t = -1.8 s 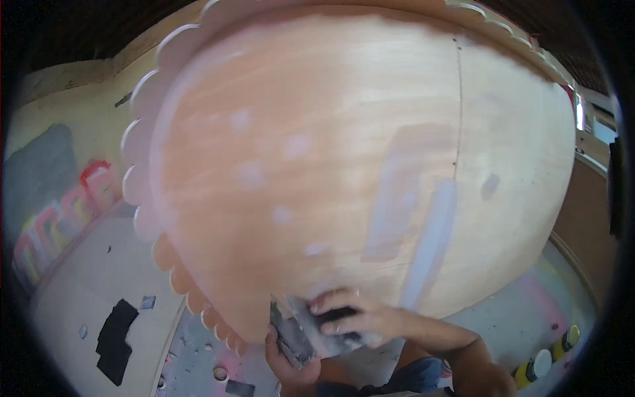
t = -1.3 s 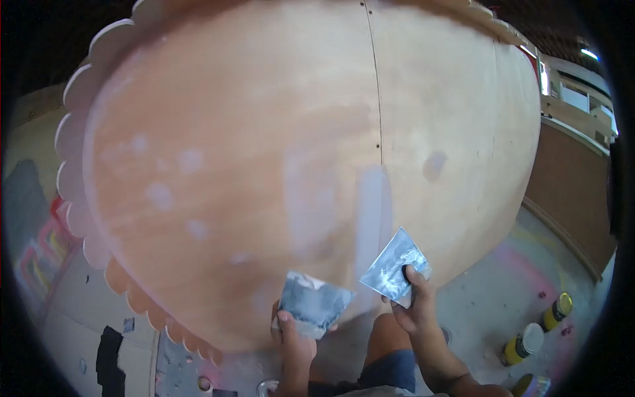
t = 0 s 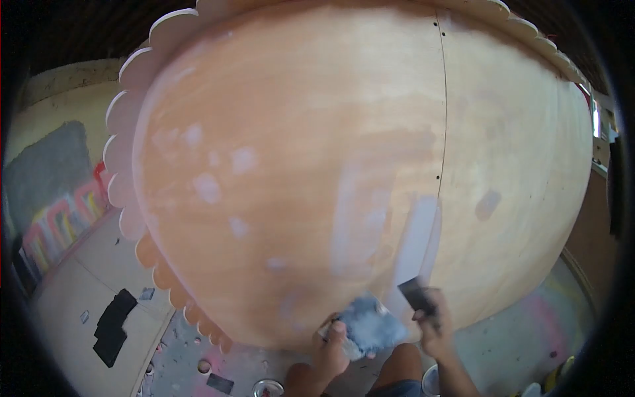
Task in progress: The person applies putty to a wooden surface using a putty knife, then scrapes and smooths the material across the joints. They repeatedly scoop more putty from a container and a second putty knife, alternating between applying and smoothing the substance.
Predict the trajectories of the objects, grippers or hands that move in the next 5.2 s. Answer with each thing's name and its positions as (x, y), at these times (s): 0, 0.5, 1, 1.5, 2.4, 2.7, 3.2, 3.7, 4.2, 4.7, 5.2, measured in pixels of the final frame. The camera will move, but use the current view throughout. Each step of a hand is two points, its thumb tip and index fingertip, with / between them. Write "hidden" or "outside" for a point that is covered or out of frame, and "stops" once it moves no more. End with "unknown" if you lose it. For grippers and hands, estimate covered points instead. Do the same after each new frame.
wide metal putty knife: (367, 326) (358, 323) (382, 324) (399, 313) (386, 356) (389, 357) (392, 360) (384, 368) (393, 363) (427, 350) (437, 346)
metal putty knife: (419, 299) (414, 315) (430, 352) (456, 323) (524, 205) (531, 201) (502, 220) (493, 228) (481, 231) (439, 325) (460, 317)
left hand: (338, 324)/(354, 312) (348, 333)/(343, 311) (358, 307)/(373, 302) (382, 311)/(383, 301) (383, 359)/(383, 353) (388, 356)/(383, 353) (388, 360)/(384, 356) (380, 366)/(375, 366) (384, 359)/(384, 364) (419, 330)/(427, 325) (425, 332)/(430, 328)
right hand: (416, 316)/(419, 297) (419, 320)/(417, 312) (422, 356)/(427, 331) (474, 323)/(467, 317) (524, 223)/(528, 204) (533, 215)/(534, 201) (507, 239)/(507, 214) (498, 246)/(498, 224) (491, 248)/(488, 225) (436, 343)/(441, 323) (468, 317)/(458, 318)

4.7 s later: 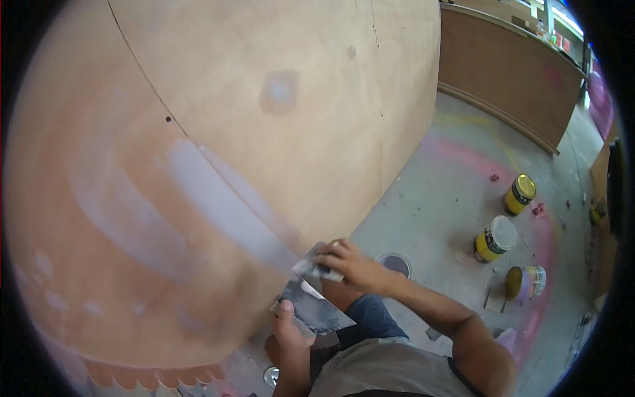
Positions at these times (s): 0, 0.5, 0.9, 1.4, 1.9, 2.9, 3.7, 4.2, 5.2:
wide metal putty knife: (316, 309) (325, 296) (299, 277) (311, 306) (312, 318) (319, 319) (327, 308) (326, 311) (325, 320)
metal putty knife: (316, 262) (333, 240) (343, 267) (398, 65) (376, 51) (379, 42) (394, 74) (385, 78) (371, 176)
left hand: (283, 297)/(295, 279) (294, 294)/(303, 278) (286, 286)/(292, 279) (305, 307)/(305, 301) (303, 323)/(297, 325) (308, 321)/(302, 324) (317, 306)/(314, 307) (312, 309)/(311, 308) (313, 319)/(318, 319)
right hand: (330, 280)/(315, 260) (343, 236)/(333, 242) (351, 269)/(347, 271) (399, 68)/(395, 56) (385, 64)/(378, 49) (396, 52)/(380, 36) (401, 80)/(394, 71) (394, 85)/(388, 75) (378, 181)/(374, 174)

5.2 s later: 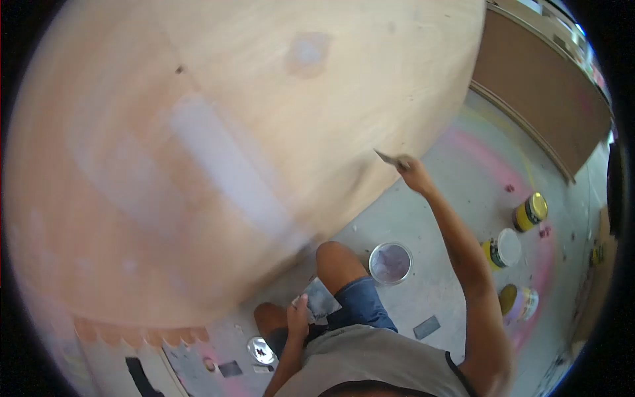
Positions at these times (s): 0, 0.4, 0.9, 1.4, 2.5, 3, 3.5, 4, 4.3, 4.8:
wide metal putty knife: (317, 301) (321, 297) (317, 306) (276, 307) (309, 317) (265, 308) (275, 299) (283, 300) (310, 294) (261, 302)
metal putty knife: (390, 160) (344, 300) (349, 296) (328, 285) (310, 259) (318, 279) (339, 258) (332, 293) (364, 276) (297, 293)
left hand: (305, 298)/(310, 298) (301, 292)/(312, 288) (289, 300)/(301, 296) (263, 306)/(277, 308) (299, 329)/(303, 322) (243, 306)/(259, 298) (256, 301)/(270, 295) (281, 313)/(289, 304) (290, 303)/(289, 292) (249, 312)/(250, 298)
right hand: (397, 166)/(394, 158) (358, 282)/(348, 295) (336, 306)/(339, 299) (331, 299)/(329, 288) (328, 263)/(333, 272) (323, 295)/(317, 286) (327, 295)/(329, 291) (336, 279)/(327, 285) (334, 293)/(337, 285) (304, 300)/(308, 298)

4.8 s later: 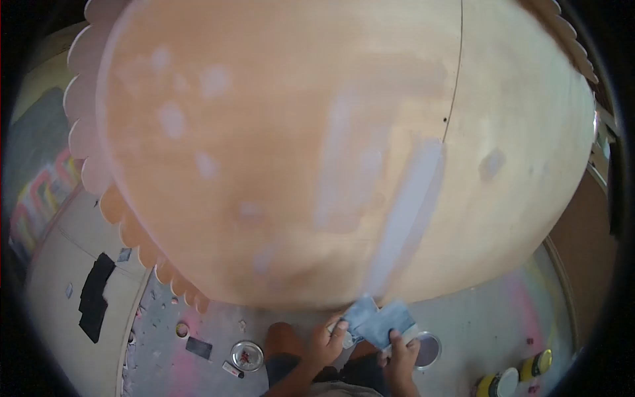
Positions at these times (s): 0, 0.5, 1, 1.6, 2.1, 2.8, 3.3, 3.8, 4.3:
wide metal putty knife: (355, 318) (391, 314) (418, 355) (372, 332) (316, 330) (340, 350) (344, 354) (345, 352) (359, 354)
metal putty knife: (390, 325) (409, 317) (502, 323) (469, 352) (401, 321) (372, 342) (371, 356) (374, 359) (381, 364)
left hand: (340, 321)/(344, 310) (372, 302)/(382, 304) (410, 358)/(412, 353) (356, 329)/(353, 323) (307, 344)/(301, 327) (317, 345)/(311, 330) (324, 350)/(318, 342) (332, 351)/(328, 349) (337, 339)/(335, 341)
right hand: (396, 332)/(393, 333) (405, 334)/(408, 338) (502, 334)/(493, 345) (469, 359)/(461, 368) (401, 337)/(393, 345) (375, 349)/(369, 354) (373, 363)/(370, 366) (377, 365)/(372, 371) (372, 376)/(376, 374)

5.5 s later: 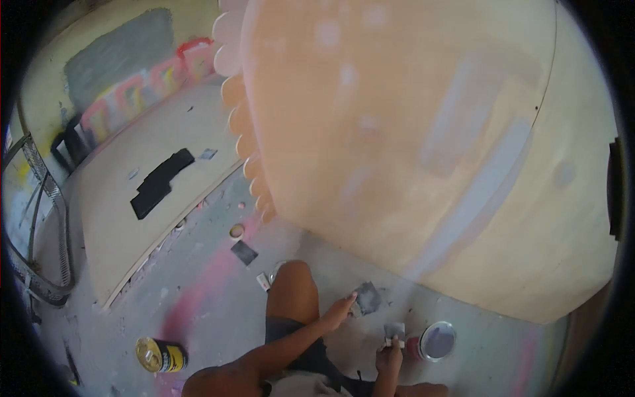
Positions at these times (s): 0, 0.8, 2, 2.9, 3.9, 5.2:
wide metal putty knife: (365, 300) (357, 321) (348, 312) (355, 320) (366, 327) (365, 323)
metal putty knife: (395, 334) (395, 325) (389, 312) (444, 334) (439, 338) (431, 333)
left hand: (351, 293)/(353, 307) (346, 313)/(349, 322) (338, 302)/(343, 309) (353, 309)/(355, 315) (361, 313)/(368, 320) (362, 310)/(366, 314)
right hand: (397, 337)/(392, 339) (397, 330)/(393, 332) (392, 316)/(389, 318) (445, 338)/(445, 339) (440, 343)/(442, 338) (430, 342)/(436, 331)

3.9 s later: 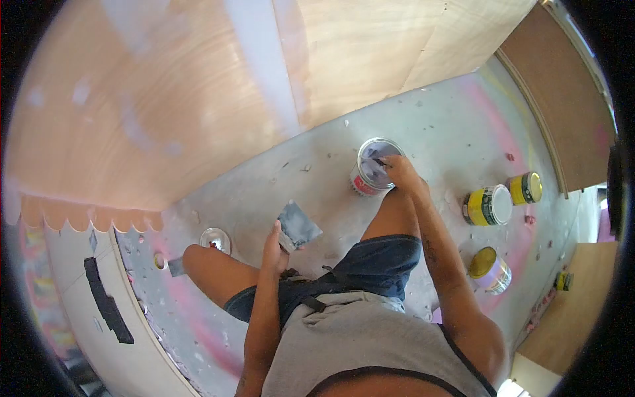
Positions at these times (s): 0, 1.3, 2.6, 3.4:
wide metal putty knife: (297, 226) (292, 223) (339, 192) (286, 204)
metal putty knife: (380, 162) (365, 168) (379, 160) (371, 219)
left hand: (276, 222)/(291, 218) (274, 218)/(286, 214) (310, 178)/(339, 172) (246, 199)/(271, 185)
right hand: (386, 166)/(383, 160) (373, 176)/(367, 162) (397, 189)/(376, 175) (362, 195)/(350, 193)

